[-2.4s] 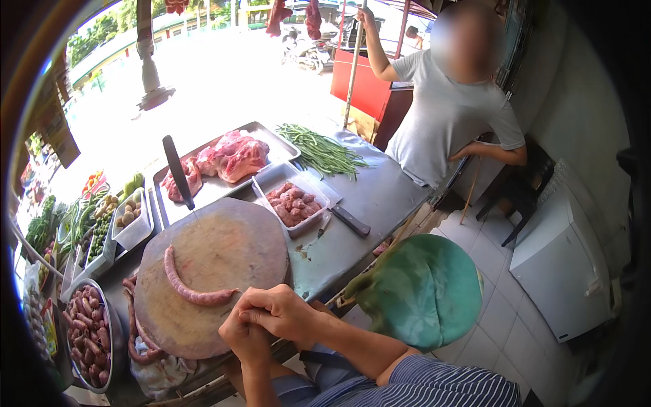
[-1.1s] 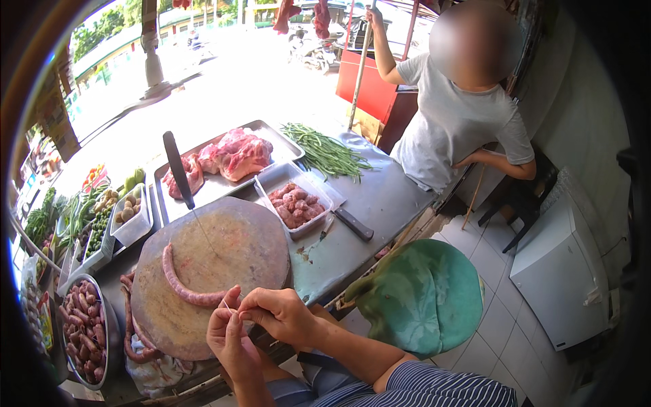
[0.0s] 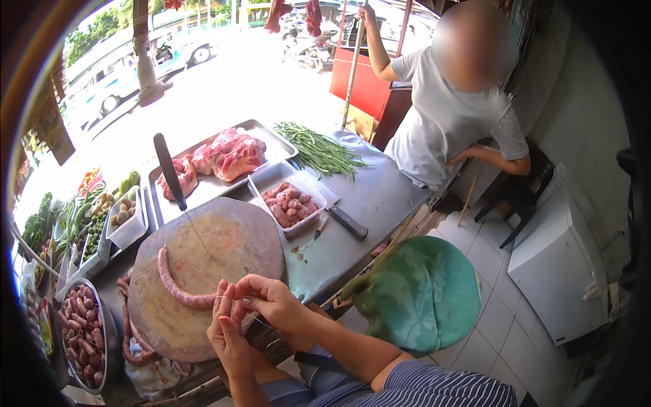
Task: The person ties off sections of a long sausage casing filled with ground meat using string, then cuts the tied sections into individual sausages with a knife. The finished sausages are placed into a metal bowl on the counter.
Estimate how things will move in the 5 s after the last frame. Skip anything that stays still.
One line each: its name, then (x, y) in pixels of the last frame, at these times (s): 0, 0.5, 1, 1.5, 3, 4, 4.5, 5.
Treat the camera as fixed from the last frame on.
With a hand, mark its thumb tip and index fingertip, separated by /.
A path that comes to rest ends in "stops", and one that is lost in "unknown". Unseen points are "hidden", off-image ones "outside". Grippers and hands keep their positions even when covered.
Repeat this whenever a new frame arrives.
long pink sausage: (178, 293) (178, 293) (184, 291) (181, 318) (225, 306) (223, 311) (208, 305) (228, 303)
thin white string: (232, 298) (270, 283) (278, 284) (248, 300) (248, 273) (236, 286) (224, 293) (261, 300)
left hand: (219, 318)/(231, 289) (209, 313)/(198, 291) (202, 301)/(193, 286) (137, 283)/(150, 278) (228, 274)/(243, 291) (208, 283)/(221, 311) (200, 293)/(202, 316) (229, 310)/(228, 309)
right hand: (241, 301)/(236, 300) (267, 296)/(246, 280) (270, 292)/(256, 267) (250, 313)/(234, 283) (245, 283)/(225, 265) (242, 299)/(214, 278) (235, 317)/(214, 285) (237, 280)/(233, 270)

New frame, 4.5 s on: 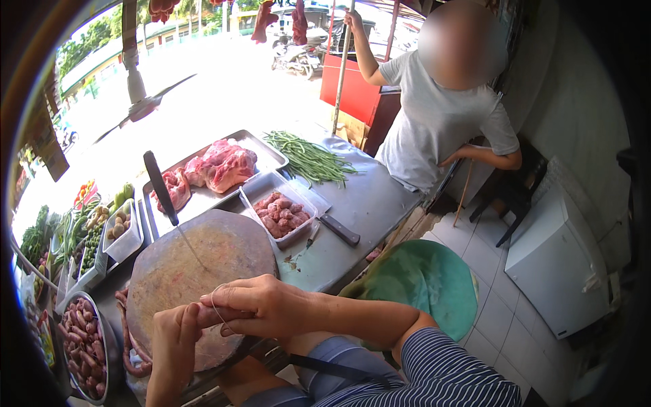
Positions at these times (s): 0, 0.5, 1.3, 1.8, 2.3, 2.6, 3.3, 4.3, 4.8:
long pink sausage: (201, 317) (221, 315) (199, 315) (212, 318) (196, 321) (175, 328) (196, 309) (199, 298) (192, 295)
thin white string: (216, 305) (253, 311) (248, 282) (270, 272) (266, 270) (318, 244) (258, 301) (255, 278) (223, 274)
short sausage link: hidden hidden hidden hidden hidden (198, 289) (225, 265) (238, 267) (191, 279)
left hand: (194, 306)/(197, 327) (222, 321)/(222, 321) (219, 309)/(216, 311) (222, 314)/(221, 321) (195, 300)/(200, 314) (191, 296)/(189, 311) (204, 268)/(210, 276) (210, 279)/(208, 269) (199, 278)/(198, 269)
right hand: (228, 328)/(206, 299) (229, 292)/(225, 283) (280, 262)/(273, 268) (331, 186)/(323, 185) (332, 197)/(324, 197) (324, 196)/(316, 201) (219, 275)/(213, 262) (232, 248)/(216, 240) (230, 279)/(222, 278)

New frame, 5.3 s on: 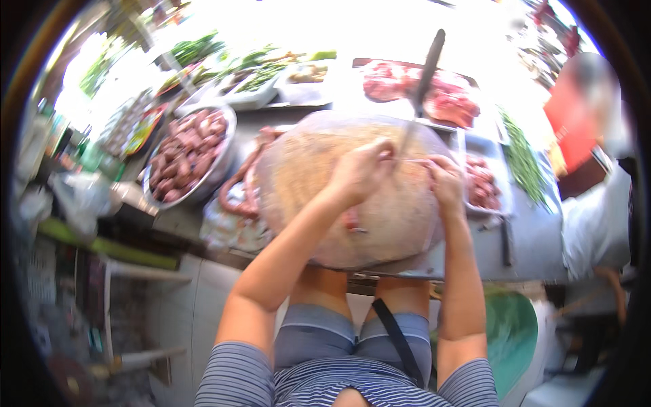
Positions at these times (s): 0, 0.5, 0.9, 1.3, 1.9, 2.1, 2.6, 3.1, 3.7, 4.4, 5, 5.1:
long pink sausage: (353, 203) (354, 183) stops
thin white string: (415, 161) (423, 194) (427, 217) (427, 220) (392, 259) (399, 232) (359, 243) (368, 256) (382, 253) hidden hidden hidden
short sausage link: (382, 158) (207, 131) hidden hidden hidden hidden hidden hidden hidden hidden hidden hidden
left hand: (392, 162)/(390, 155) (225, 133)/(217, 116) (228, 164)/(213, 147) (379, 244)/(382, 221) (388, 262)/(393, 267) (353, 238)/(366, 241) (365, 253)/(375, 251) (344, 241)/(360, 240) (391, 265)/(396, 250) (376, 266)/(379, 257) (385, 270)/(386, 268) (382, 270)/(384, 268)
right hand: (427, 163)/(422, 162) (428, 171)/(425, 174) (425, 166)/(420, 167) (426, 172)/(420, 174) (395, 252)/(393, 246) (406, 234)/(403, 224) (375, 258)/(369, 256) (381, 266)/(378, 265) (392, 262)/(394, 254) (388, 274)/(389, 266) (399, 274)/(398, 262) (398, 276)/(396, 265)

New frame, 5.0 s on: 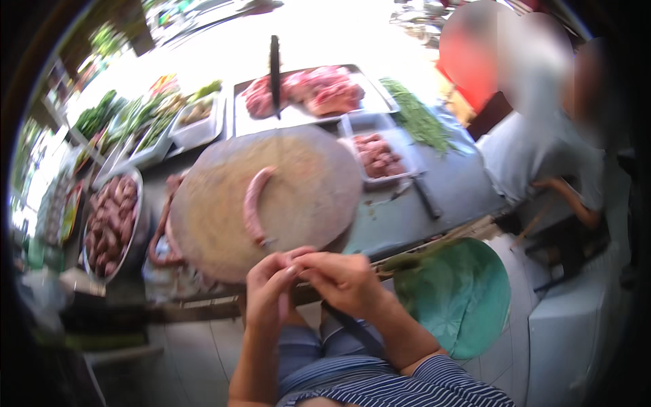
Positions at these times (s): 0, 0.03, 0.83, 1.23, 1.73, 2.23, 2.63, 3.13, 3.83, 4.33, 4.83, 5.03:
long pink sausage: (250, 205) (250, 205) (250, 205) (252, 206) (285, 226) (287, 239) (285, 247) (305, 270) (312, 248) (287, 265) (280, 269) (275, 272)
thin white string: hidden hidden (300, 254) (297, 280) (307, 243) (322, 228) (303, 246) (312, 239) (316, 238) hidden hidden hidden
left hand: (297, 268)/(299, 265) (296, 269)/(298, 267) (270, 226)/(289, 233) (262, 184)/(254, 175) (284, 226)/(285, 202) (292, 244)/(292, 221) (300, 258)/(290, 221) (286, 245)/(279, 223) (305, 265)/(305, 247) (287, 271)/(278, 219) (264, 264)/(270, 244) (262, 281)/(276, 259)
right hand: (312, 266)/(305, 256) (311, 268)/(304, 259) (316, 273)/(296, 271) (300, 281)/(291, 265) (299, 237)/(292, 206) (311, 243)/(308, 210) (302, 255)/(296, 231) (306, 223)/(302, 219) (316, 247)/(308, 224) (288, 281)/(286, 258) (281, 279)/(282, 255) (278, 279)/(273, 256)

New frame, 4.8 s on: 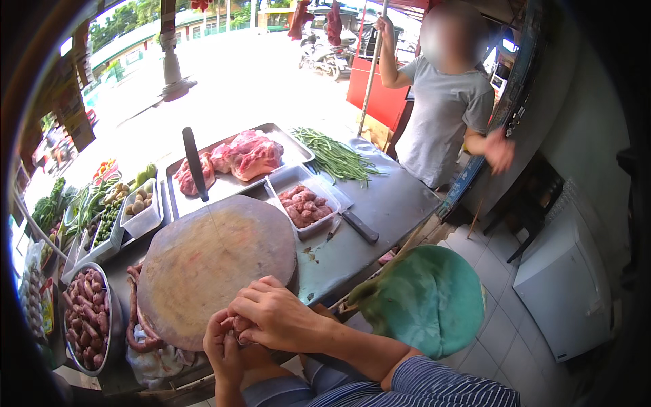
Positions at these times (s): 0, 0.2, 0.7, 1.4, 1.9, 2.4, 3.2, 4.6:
long pink sausage: (242, 327) (237, 329) (229, 332) (237, 337) (237, 339) (200, 300) (220, 304) (213, 315)
thin white string: hidden hidden hidden hidden hidden hidden (236, 321) (245, 286)
left hand: (228, 326)/(229, 308) (229, 339)/(237, 320) (250, 343)/(241, 328) (271, 349)/(257, 338) (272, 348)/(261, 343) (175, 287)/(202, 282) (215, 292)/(224, 292) (201, 301)/(211, 303)
right hand: (244, 334)/(237, 313) (242, 335)/(230, 316) (255, 329)/(252, 319) (260, 343)/(268, 337) (270, 337)/(284, 344) (313, 192)/(309, 193) unknown

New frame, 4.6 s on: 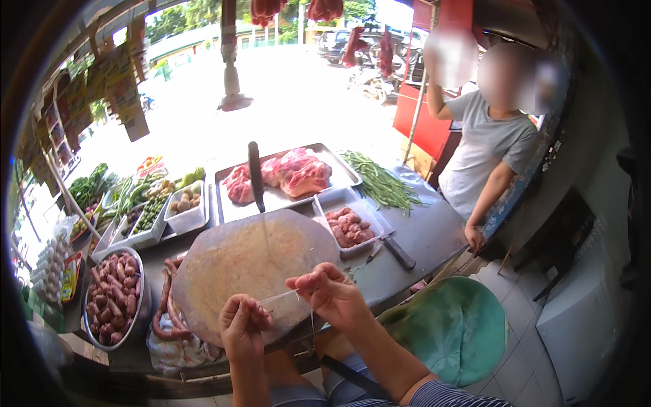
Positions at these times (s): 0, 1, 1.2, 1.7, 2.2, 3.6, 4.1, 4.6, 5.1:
long pink sausage: (256, 315) (272, 327) (262, 324) (251, 288) (236, 266) (246, 274) stops
thin white string: (290, 293) (320, 309) (308, 308) (291, 276) hidden (271, 322) (281, 329) (289, 326) (296, 323)
left hand: (244, 301)/(254, 305) (291, 327)/(293, 337) (282, 324)/(285, 336) (260, 280)/(259, 280) (257, 275)/(257, 263) (284, 328)/(295, 325) (254, 325)/(270, 318) (305, 333)/(312, 336) (292, 327)/(291, 317)
right hand: (323, 276)/(317, 276) (338, 249)/(330, 253) (342, 252)/(335, 255) (318, 256)/(316, 257) (296, 250)/(297, 249) (289, 335)/(282, 334) (297, 332)/(297, 333) (299, 324)/(299, 321) (300, 322)/(297, 324)

